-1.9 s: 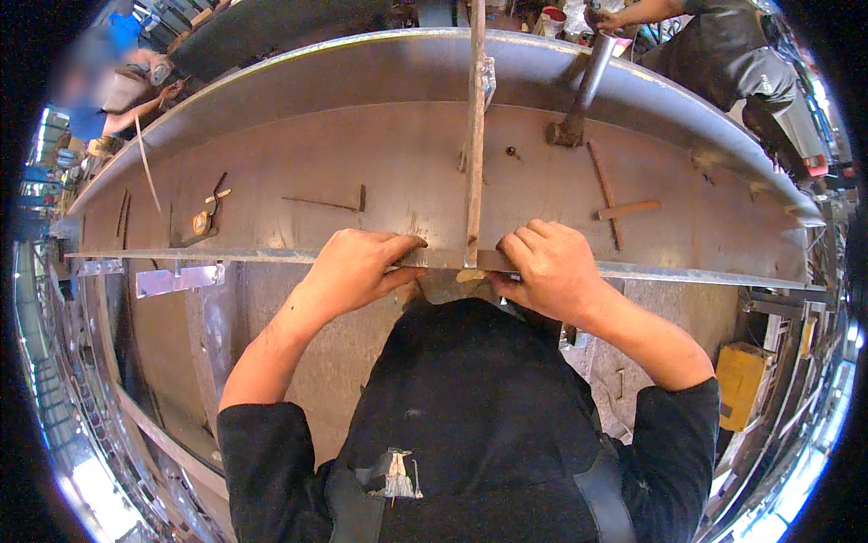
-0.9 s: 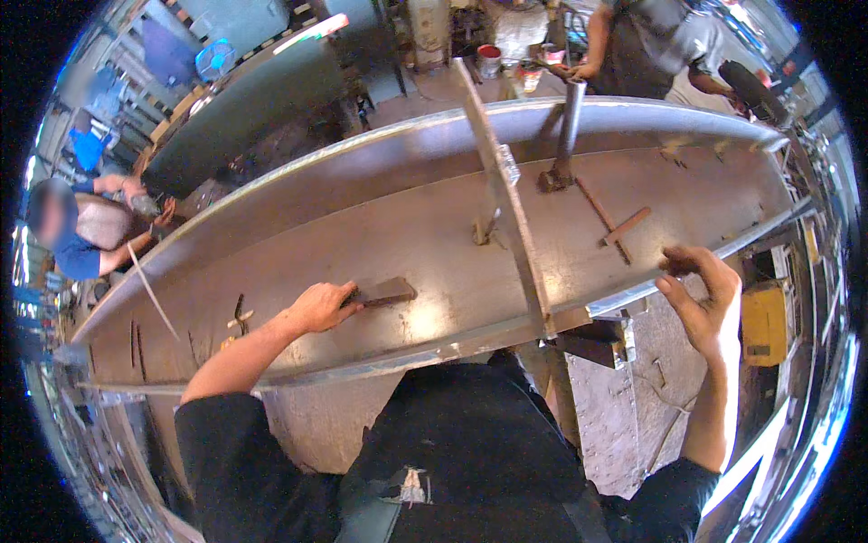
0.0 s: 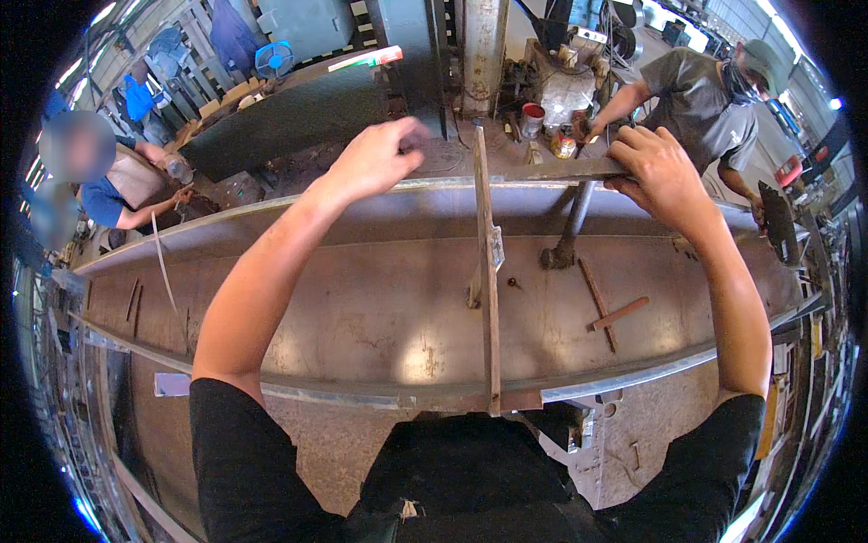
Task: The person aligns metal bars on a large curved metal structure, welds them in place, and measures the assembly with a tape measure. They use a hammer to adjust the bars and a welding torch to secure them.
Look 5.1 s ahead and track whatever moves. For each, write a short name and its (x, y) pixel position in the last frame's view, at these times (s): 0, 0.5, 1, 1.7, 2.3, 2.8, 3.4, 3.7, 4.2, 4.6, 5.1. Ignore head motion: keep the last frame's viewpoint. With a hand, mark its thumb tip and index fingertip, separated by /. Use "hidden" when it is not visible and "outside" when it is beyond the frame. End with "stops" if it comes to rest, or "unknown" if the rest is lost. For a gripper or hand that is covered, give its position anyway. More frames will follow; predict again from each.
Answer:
steel wedge: (563, 170) (498, 170) (471, 177) (470, 176) (488, 175) (490, 172) (484, 172) (488, 173) (482, 172) (474, 173) (478, 184)
hammer with pipe handle: (572, 225) (572, 225) (572, 225) (572, 225) (582, 237) (660, 250) (639, 247) (546, 234) (663, 241) (607, 265) (635, 444)
left hand: (424, 161)/(423, 141) (450, 203)/(444, 168) (444, 196)/(441, 176) (443, 195)/(443, 171) (442, 192)/(442, 170) (445, 193)/(442, 172) (443, 195)/(440, 176) (443, 193)/(440, 175) (446, 193)/(443, 174) (435, 195)/(435, 164) (447, 408)/(436, 385)
right hand: (616, 186)/(619, 160) (532, 186)/(534, 162) (500, 189)/(504, 168) (499, 187)/(500, 166) (575, 249)/(579, 245) (649, 236)/(651, 242) (636, 222)/(633, 230) (532, 224)/(541, 226) (661, 213)/(656, 221) (593, 261)/(602, 250) (628, 450)/(633, 436)

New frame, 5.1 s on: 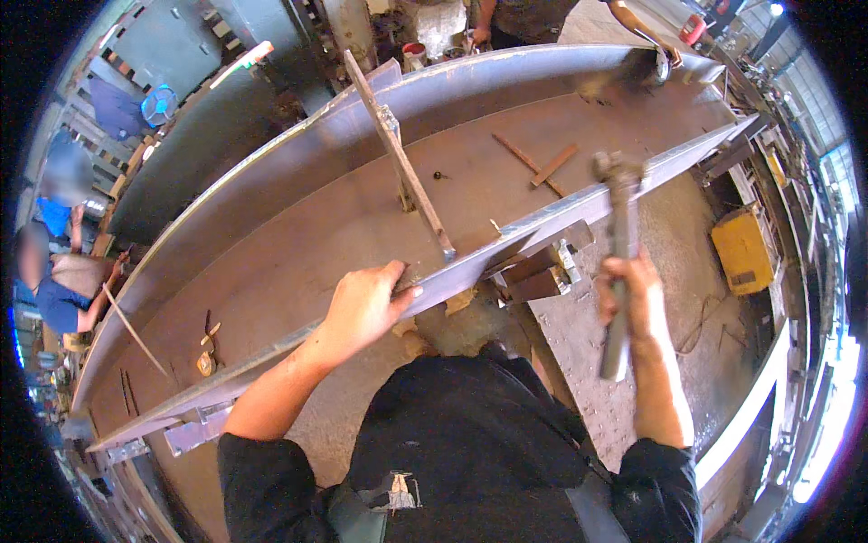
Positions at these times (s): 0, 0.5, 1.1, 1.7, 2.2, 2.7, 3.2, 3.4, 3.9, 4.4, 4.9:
steel wedge: (454, 263) (438, 254) (427, 261) (430, 259) (430, 257) (417, 267) (429, 267) stops
hammer with pipe handle: (623, 255) (706, 280) (578, 342) (556, 294) (708, 307) (532, 331) (657, 180) (660, 119) (446, 95) (654, 65) (498, 100)
left hand: (416, 295)/(397, 279) (407, 290)/(385, 277) (389, 302)/(369, 268) (394, 290)/(375, 263) (404, 291)/(385, 268) (390, 292)/(374, 268) (330, 140)/(311, 118) (354, 116)/(340, 97) (355, 121)/(346, 108) (351, 117)/(345, 101) (344, 121)/(336, 106)
right hand: (616, 258)/(615, 249) (705, 260)/(696, 266) (558, 337)/(559, 313) (556, 246)/(556, 250) (705, 285)/(698, 293) (520, 313)/(520, 290) (646, 184)/(631, 161) (658, 128)/(652, 128) (447, 111)/(450, 116) (659, 53)/(652, 61) (498, 119)/(499, 115)

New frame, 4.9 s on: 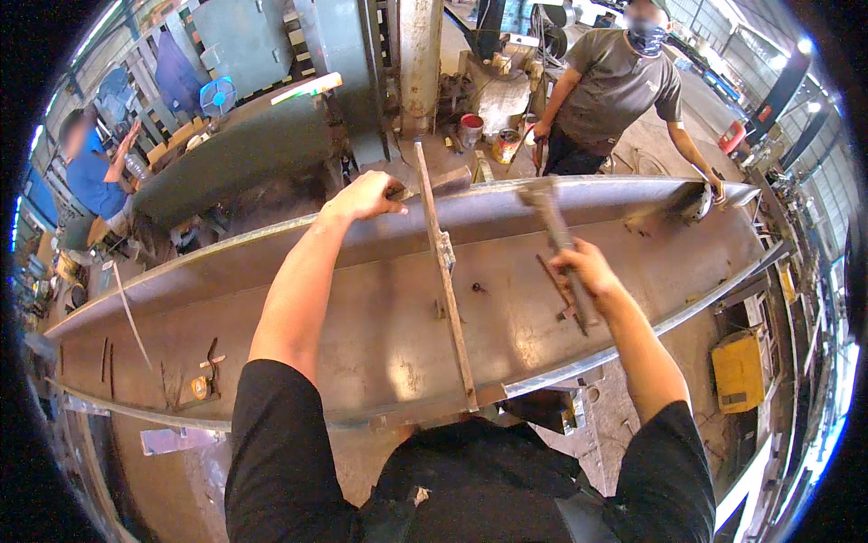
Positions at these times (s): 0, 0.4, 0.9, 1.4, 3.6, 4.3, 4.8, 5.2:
hammer with pipe handle: (566, 254) (679, 223) (620, 253) (508, 239) (547, 338) stops
yellow tape measure: (201, 387) (201, 387) (201, 387) (201, 387) (215, 325) (724, 310) (719, 320) (711, 346)
left hand: (404, 212)/(398, 191) (384, 219)/(377, 201) (378, 220)/(375, 200) (384, 217)/(383, 197) (231, 345)/(231, 319) (717, 292)/(701, 242) (703, 292)/(689, 279) (685, 336)/(687, 316)
right hand: (554, 259)/(555, 250) (680, 202)/(672, 210) (613, 256)/(614, 254) (503, 260)/(506, 249) unknown

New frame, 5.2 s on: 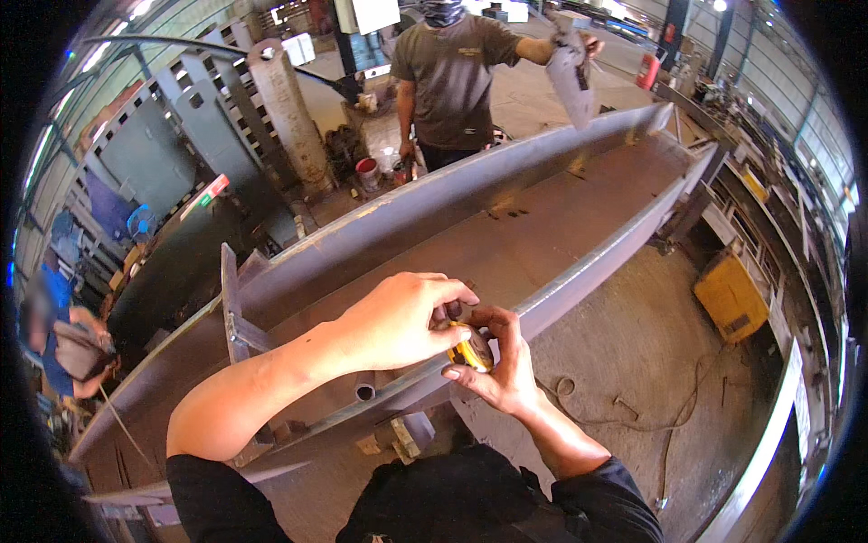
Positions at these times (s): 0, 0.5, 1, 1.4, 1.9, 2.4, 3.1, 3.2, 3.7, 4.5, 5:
yellow tape measure: (469, 348) (559, 518) outside (539, 512) (611, 293) (626, 293) (618, 303) (618, 303) (615, 302) (610, 226) (655, 416)
left hand: (462, 335)/(469, 308) (476, 382)/(496, 375) (314, 85)/(321, 68) (352, 196)/(352, 181) (364, 246)/(361, 245) (362, 267)/(355, 271) (363, 264)/(356, 270) (363, 265)/(357, 271) (366, 262)/(357, 267) (212, 332)/(208, 335) (246, 336)/(242, 338)
right hand: (443, 380)/(482, 312) (498, 477)/(542, 450) outside (533, 485)/(562, 469) (601, 311)/(616, 275) (622, 320)/(639, 286) (617, 331)/(629, 300) stops

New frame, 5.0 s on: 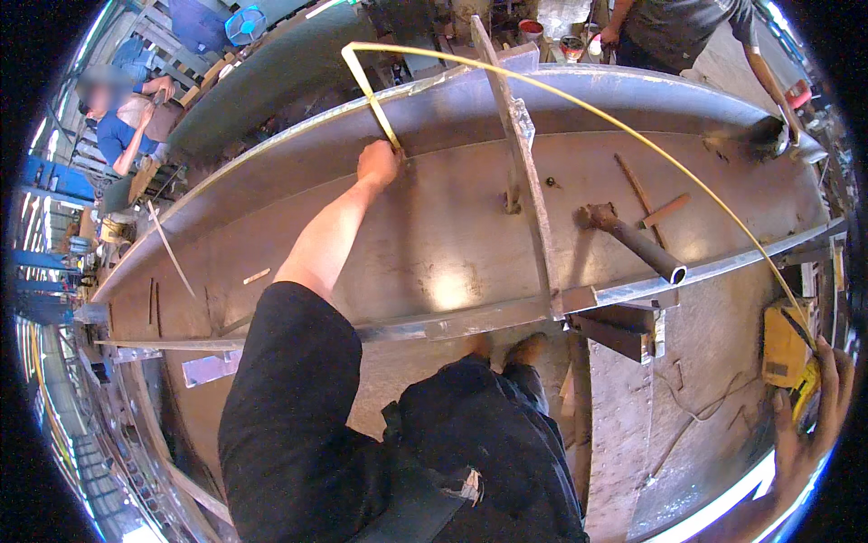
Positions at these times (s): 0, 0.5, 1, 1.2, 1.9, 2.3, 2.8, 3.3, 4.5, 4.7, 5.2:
yellow tape measure: (806, 394) (786, 403) (760, 377) (786, 342) (455, 309) (208, 437) (216, 443) (201, 302) (217, 311) (251, 305) (270, 295)
white chalk stick: (255, 276) (255, 276) (255, 276) (255, 276) (255, 276) (255, 276) (255, 276) (255, 276) (640, 129) (649, 125) (608, 135)
left hand: (401, 151)/(390, 154) (403, 153)/(394, 155) (390, 157)/(383, 156) (352, 122)/(352, 117) (453, 315)/(401, 259) (230, 450)/(238, 432) (222, 439)/(220, 427) (205, 302)/(201, 310) (228, 309)/(217, 302) (261, 307)/(252, 302) (283, 295)/(274, 296)

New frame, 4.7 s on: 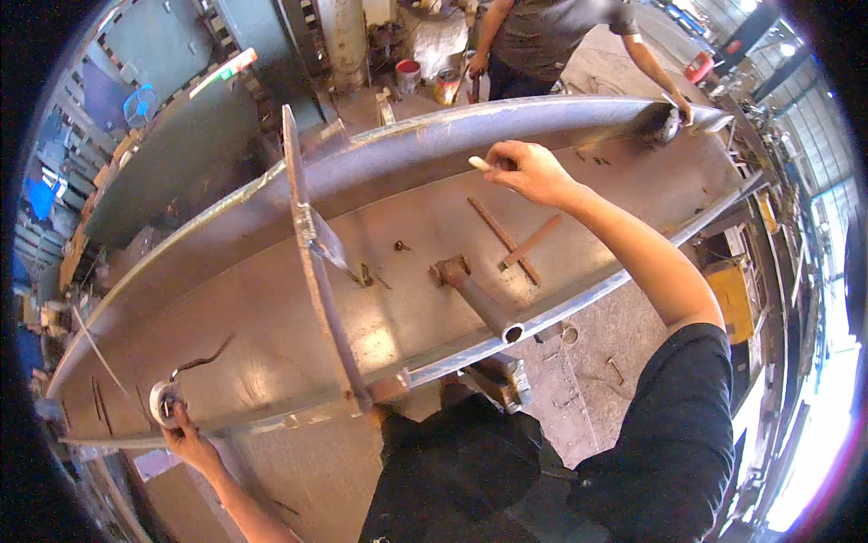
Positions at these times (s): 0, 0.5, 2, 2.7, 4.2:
yellow tape measure: (165, 403) (178, 393) (167, 409) (153, 418) (481, 287)
white chalk stick: (484, 166) (461, 177) (241, 205) (263, 253) (531, 271)
left hand: (173, 404)/(166, 399) (186, 392)/(182, 392) (177, 413)/(171, 408) (159, 417)/(150, 414) (330, 231)/(321, 182)
right hand: (489, 179)/(498, 169) (483, 188)/(468, 180) (252, 203)/(256, 182) (283, 257)/(271, 249) (504, 359)/(489, 231)

